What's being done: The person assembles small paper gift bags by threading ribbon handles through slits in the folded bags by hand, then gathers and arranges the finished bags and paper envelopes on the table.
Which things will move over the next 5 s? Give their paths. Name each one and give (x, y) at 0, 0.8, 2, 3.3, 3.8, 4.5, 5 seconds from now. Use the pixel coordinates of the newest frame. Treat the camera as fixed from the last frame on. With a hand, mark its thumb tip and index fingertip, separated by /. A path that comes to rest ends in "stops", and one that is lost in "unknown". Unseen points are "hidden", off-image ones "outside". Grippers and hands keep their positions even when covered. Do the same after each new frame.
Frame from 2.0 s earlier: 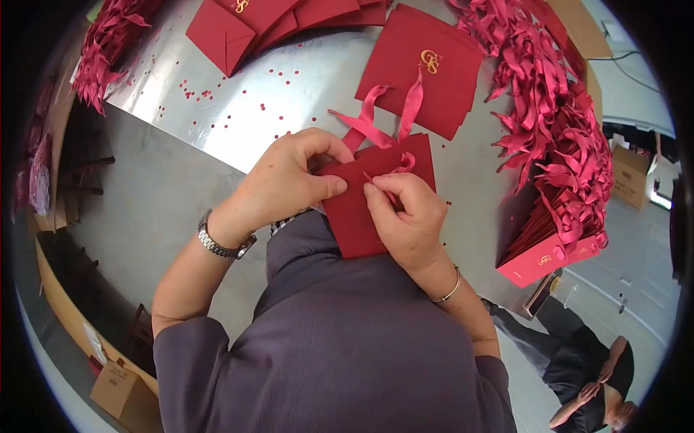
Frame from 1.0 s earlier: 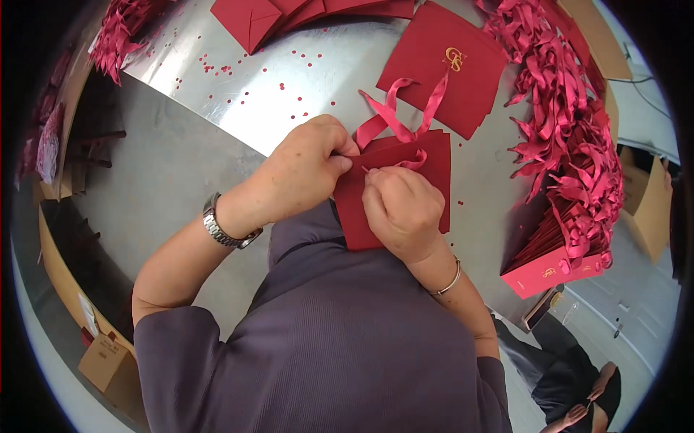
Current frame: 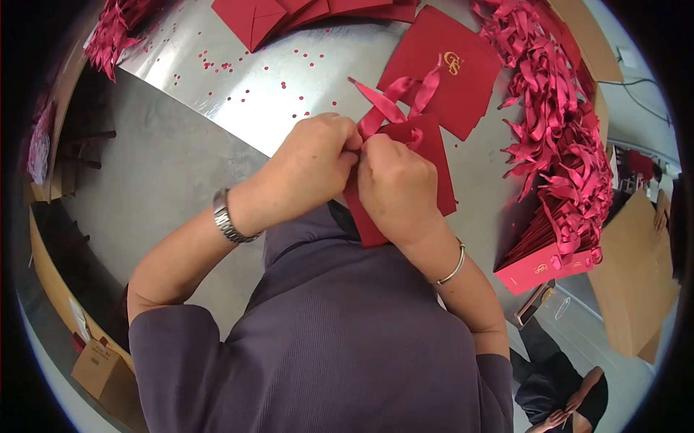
red gift bag with ribbon handles: (402, 179) (400, 180) (398, 175) (395, 171) (390, 170) (511, 226) (519, 248)
pink satin ribbon: (413, 140) (389, 186) (389, 197) (399, 149) (392, 134) (522, 206) (537, 237)
left hand: (348, 159)/(351, 151) (353, 147)/(359, 144) (346, 135)/(355, 131) (387, 106)/(392, 102) (364, 58)/(365, 52) (472, 184)/(475, 169) (505, 253)/(524, 226)
right hand: (365, 161)/(372, 162) (369, 205)/(401, 146) (379, 227)/(401, 223) (403, 191)/(409, 185) (396, 189)/(402, 185) (519, 250)/(553, 253) (510, 254)/(538, 263)

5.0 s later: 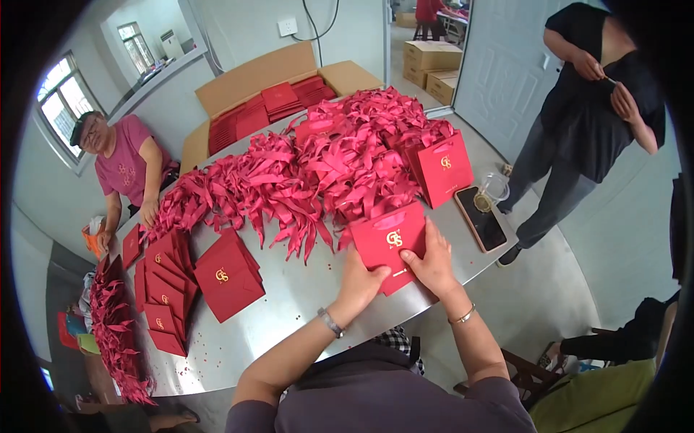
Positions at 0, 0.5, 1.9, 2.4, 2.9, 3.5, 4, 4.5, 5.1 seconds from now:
red gift bag with ribbon handles: (391, 247) (370, 200) (386, 232) stops
pink satin ribbon: (389, 221) (366, 176) (383, 205) stops
bundle of red gift bags with ribbons: (380, 222) (363, 178) (372, 208) stops
red paper bag with gold logo: (227, 278) (227, 278) (231, 278) (234, 278) (231, 280) (232, 286) (242, 297) (240, 289) (257, 339)
pink satin ribbon: hidden hidden hidden hidden hidden (283, 233) (281, 248) (278, 264) (278, 284)
left hand: (387, 267)/(369, 238) (360, 219)/(346, 197) (228, 308)/(209, 298) (246, 307)/(220, 291) (245, 317)/(220, 296) (244, 325)/(220, 306) (244, 331)/(219, 312) (241, 284)/(225, 264) (242, 321)/(236, 315)
right hand: (403, 253)/(430, 215) (382, 207)/(399, 174) (268, 281)/(259, 258) (266, 287)/(259, 255) (260, 299)/(255, 261) (265, 303)/(254, 271) (291, 249)/(286, 246) (281, 288)/(276, 284) (263, 314)/(263, 310)

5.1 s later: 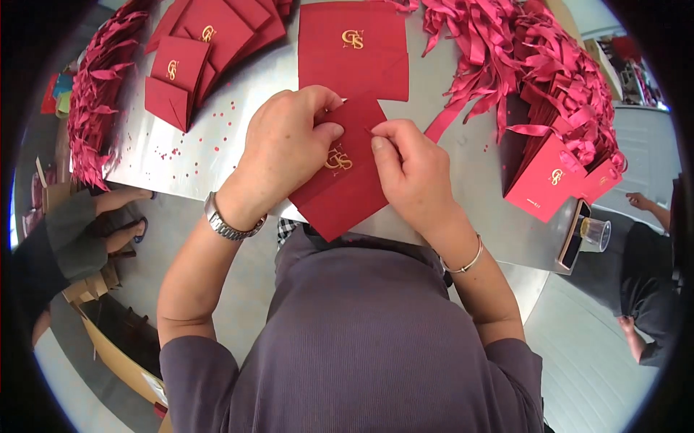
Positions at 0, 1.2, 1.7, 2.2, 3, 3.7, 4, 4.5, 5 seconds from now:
red paper bag with gold logo: (340, 167) (353, 175) (359, 180) (351, 177) (334, 188) (354, 187) (369, 182) (371, 191) (365, 186)
pink satin ribbon: (440, 123) (437, 140) (456, 131) (447, 129) (432, 131) (430, 128) (357, 116) (369, 124) (424, 167)
left hand: (334, 126)/(329, 112) (343, 138)/(336, 129) (360, 136)/(357, 131) (351, 144)/(360, 138) (318, 128)/(328, 131) (292, 85)/(282, 97) (298, 140)/(303, 119) (328, 164)/(325, 146) (321, 166)/(318, 156)
right hand: (378, 140)/(381, 134) (352, 146)/(362, 147) (382, 150)/(390, 151) (374, 141)/(383, 142) (340, 148)/(356, 142) (370, 145)/(373, 133) (390, 143)/(397, 130) (398, 159)/(406, 130) (499, 258)/(496, 213)

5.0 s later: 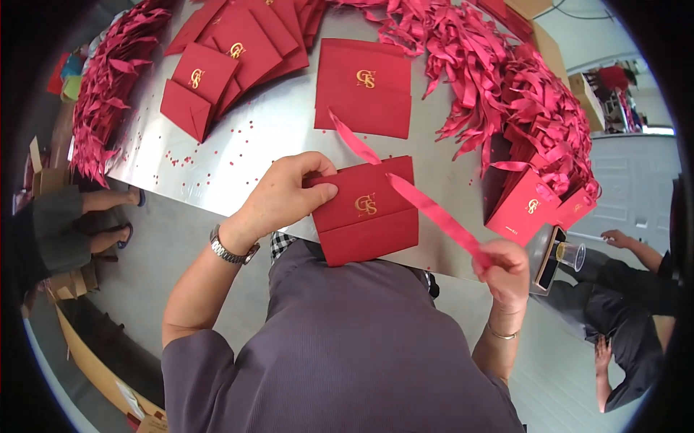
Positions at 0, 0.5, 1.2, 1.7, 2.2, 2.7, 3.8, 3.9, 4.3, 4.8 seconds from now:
red paper bag with gold logo: (367, 211) (363, 211) (356, 209) (354, 210) (353, 198) (359, 212) (361, 208) (360, 209) (357, 207) (354, 197)
pink satin ribbon: (418, 197) (361, 156) (355, 152) (347, 152) (346, 143) (331, 140) (336, 139) (337, 140) (347, 157) (346, 155)
left hand: (329, 190)/(326, 181) (325, 190)/(329, 185) (324, 193)/(328, 185) (323, 194)/(327, 181) (319, 187)/(327, 172) (331, 199)/(337, 189) (326, 187)/(326, 182) (326, 181)/(328, 177) (311, 183)/(315, 177) (307, 182)/(316, 174)
right hand: (482, 275)/(478, 237) (388, 213)/(384, 201) (342, 189)/(348, 190) (337, 188)/(348, 193) (334, 181)/(345, 185) (343, 187)/(348, 171) (329, 196)/(345, 177) (327, 198)/(342, 177) (323, 186)/(334, 175) (311, 185)/(326, 175)

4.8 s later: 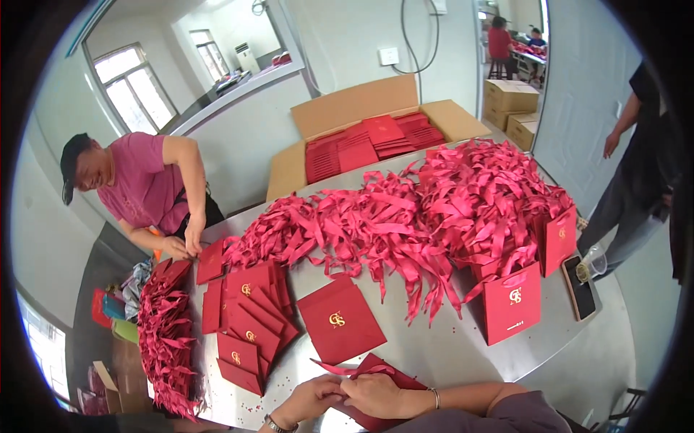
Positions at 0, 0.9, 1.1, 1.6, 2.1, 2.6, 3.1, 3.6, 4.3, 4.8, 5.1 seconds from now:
red paper bag with gold logo: (380, 393) (373, 386) (374, 391) (375, 389) (372, 393) (377, 390) (378, 371) (351, 416) (350, 413) (359, 417) (358, 416)
pink satin ribbon: (358, 371) (359, 385) (354, 378) (352, 380) (347, 386) (317, 357) (318, 376) (318, 395) (322, 373) (328, 378) (326, 378)
pink satin ribbon: hidden hidden hidden hidden hidden (415, 295) (446, 312) (422, 362) (401, 367) (394, 369) (388, 370)
left hand: (342, 400)/(346, 392) (324, 380)/(327, 378) (288, 370)/(287, 366) (309, 364)/(309, 361) (298, 358)/(299, 348) (352, 367)/(344, 365) (335, 390)/(327, 388) (327, 410)/(336, 400) (338, 394)/(329, 390) (348, 406)/(349, 399) (347, 403)/(348, 396)
right hand: (345, 401)/(351, 391) (390, 406)/(385, 388) (393, 412)/(387, 394) (394, 411)/(386, 393) (392, 413)/(385, 397) (420, 313)/(418, 312) (469, 308)/(464, 303) (385, 402)/(379, 398) (365, 397)/(360, 394) (358, 399)/(359, 395) (355, 398)/(359, 398)

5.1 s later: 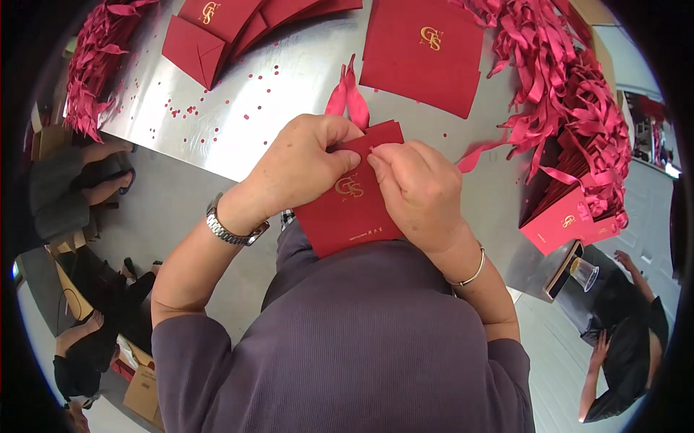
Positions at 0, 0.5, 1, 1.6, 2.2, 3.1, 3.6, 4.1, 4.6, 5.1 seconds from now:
red paper bag with gold logo: (352, 191) (356, 195) (369, 196) (355, 190) (374, 185) hidden hidden (385, 190) (375, 171) (378, 177)
pink satin ribbon: (348, 100) (353, 102) (360, 104) (354, 93) hidden hidden hidden (391, 86) (394, 86) (397, 86)
pink satin ribbon: (471, 160) (472, 159) (476, 157) (452, 148) (472, 133) (463, 126) (462, 112) (452, 108) (443, 103) (439, 131)
left hand: (353, 158)/(357, 147) (355, 159)/(361, 147) (359, 155)/(363, 143) (345, 135)/(351, 125) (373, 126)/(379, 118) (344, 108)/(348, 106) (387, 128)/(386, 122) (381, 133)/(381, 121) (367, 115)/(374, 118) (322, 53)/(321, 57)
right hand: (377, 159)/(387, 164) (381, 168)/(389, 168) (379, 161)/(381, 159) (372, 131)/(370, 117) (402, 131)/(402, 116) (398, 137)/(383, 130) (403, 121)/(389, 115) (391, 129)/(393, 121) (383, 140)/(402, 125) (386, 148)/(406, 123)

